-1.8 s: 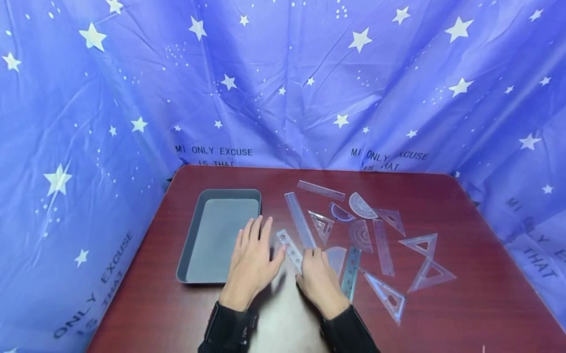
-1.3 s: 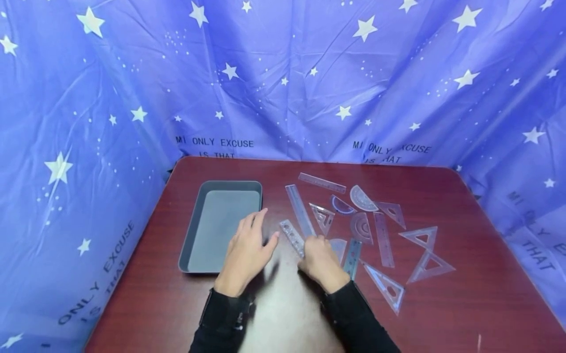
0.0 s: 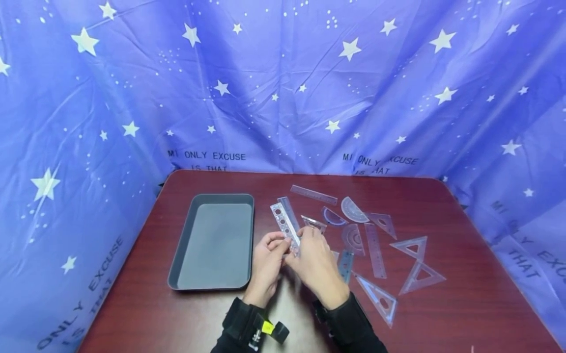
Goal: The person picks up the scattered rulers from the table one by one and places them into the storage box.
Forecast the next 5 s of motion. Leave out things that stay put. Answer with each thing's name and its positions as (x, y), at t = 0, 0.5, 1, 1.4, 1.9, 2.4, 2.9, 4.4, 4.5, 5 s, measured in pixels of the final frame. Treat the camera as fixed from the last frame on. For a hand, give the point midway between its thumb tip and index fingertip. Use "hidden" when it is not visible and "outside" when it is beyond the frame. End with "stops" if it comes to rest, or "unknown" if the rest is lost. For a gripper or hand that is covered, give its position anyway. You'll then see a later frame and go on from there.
clear stencil ruler with holes: (288, 234) (288, 237) (248, 212) (225, 224) (214, 230) (213, 231) hidden (212, 233) stops
left hand: (293, 239) (288, 232) (249, 206) (224, 221) (210, 226) (211, 223) (235, 206) (257, 235) stops
right hand: (298, 247) (301, 236) (339, 242) (348, 246) (345, 254) (343, 245) (313, 224) (298, 231) (297, 232) (303, 227)

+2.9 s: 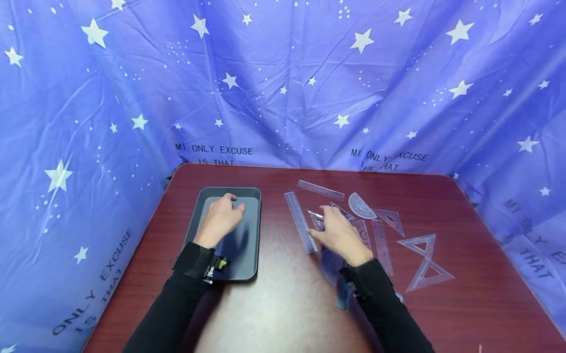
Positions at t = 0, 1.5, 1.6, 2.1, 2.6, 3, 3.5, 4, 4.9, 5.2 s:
wide bluish clear ruler: (300, 222) (296, 221) (295, 221) (300, 211) (302, 208) (297, 226) (297, 231) (297, 240) (239, 222) (244, 226)
left hand: (243, 201) (264, 230) (264, 230) (269, 230) (282, 228) (304, 234) (307, 240) (296, 235) (237, 215) (241, 220)
right hand: (321, 220) (304, 227) (304, 227) (310, 223) (317, 227) (313, 245) (311, 251) (315, 239) (350, 262) (354, 263)

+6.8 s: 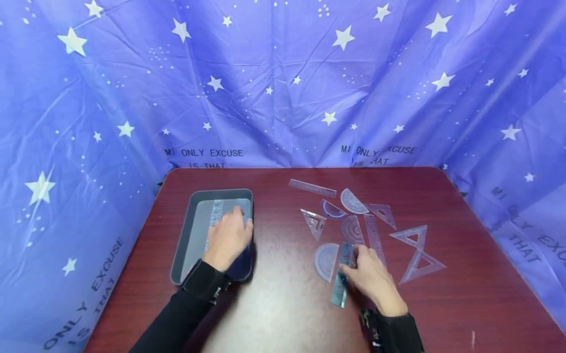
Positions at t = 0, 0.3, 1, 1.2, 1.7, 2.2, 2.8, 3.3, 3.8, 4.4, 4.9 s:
teal ruler: (342, 275) (342, 275) (340, 276) (343, 277) (340, 270) (315, 269) (314, 270) (308, 262) (260, 235) (222, 227) (225, 226)
left hand: (250, 217) (264, 224) (278, 253) (279, 253) (283, 249) (319, 264) (318, 264) (310, 256) (259, 229) (225, 222) (222, 226)
right hand: (352, 260) (352, 254) (353, 245) (353, 246) (344, 240) (322, 237) (321, 238) (321, 231) (338, 235) (346, 250) (352, 254)

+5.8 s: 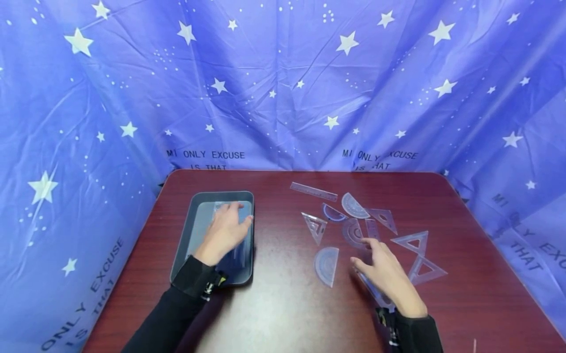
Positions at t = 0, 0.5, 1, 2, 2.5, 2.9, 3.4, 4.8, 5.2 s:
clear straight ruler: (372, 230) (372, 230) (371, 240) (373, 241) (357, 242) (326, 245) (307, 246) (241, 230) (206, 230)
left hand: (251, 210) (271, 221) (281, 235) (287, 243) (296, 239) (304, 241) (311, 248) (242, 220) (206, 224)
right hand: (361, 251) (376, 243) (381, 238) (380, 245) (362, 233) (334, 242) (315, 251) (333, 249) (339, 253)

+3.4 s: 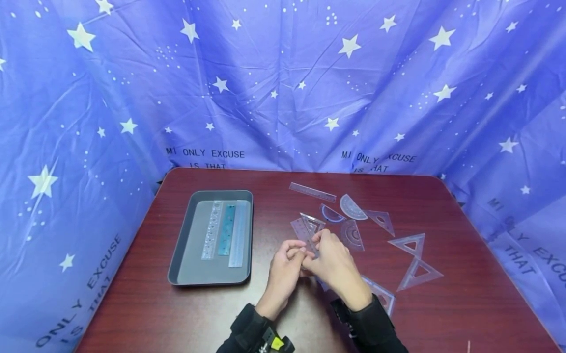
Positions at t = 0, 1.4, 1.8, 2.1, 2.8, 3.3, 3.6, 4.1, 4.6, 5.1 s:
clear straight ruler: (309, 245) (242, 229) (206, 228) (201, 230) (202, 233) (202, 233) (201, 231) stops
left hand: (310, 248) (242, 219) (205, 223) (200, 225) (201, 218) (204, 220) (218, 211) (257, 218) (280, 230) (290, 241)
right hand: (314, 251) (332, 249) (338, 253) (339, 255) (344, 255) (345, 253) (345, 248) (337, 227) (325, 194) (319, 194)

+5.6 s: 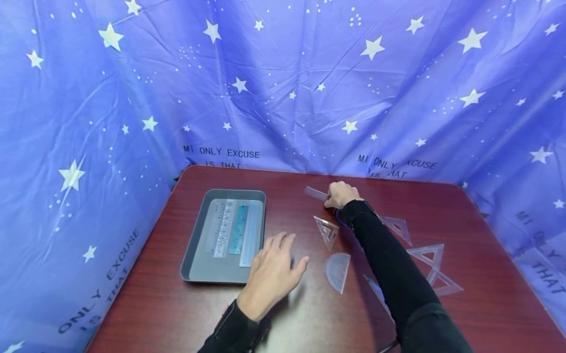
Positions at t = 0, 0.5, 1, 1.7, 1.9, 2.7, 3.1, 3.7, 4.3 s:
clear straight ruler: (326, 198) (329, 191) (326, 199) (314, 235) (312, 236) (306, 235) (269, 219) (232, 226) (222, 226)
left hand: (303, 247) (306, 247) (305, 240) (311, 237) (314, 239) (305, 234) (266, 215) (232, 220) (227, 220)
right hand: (333, 203) (335, 198) (333, 206) (320, 244) (319, 245) (319, 242) (334, 247) (359, 254) (364, 258)

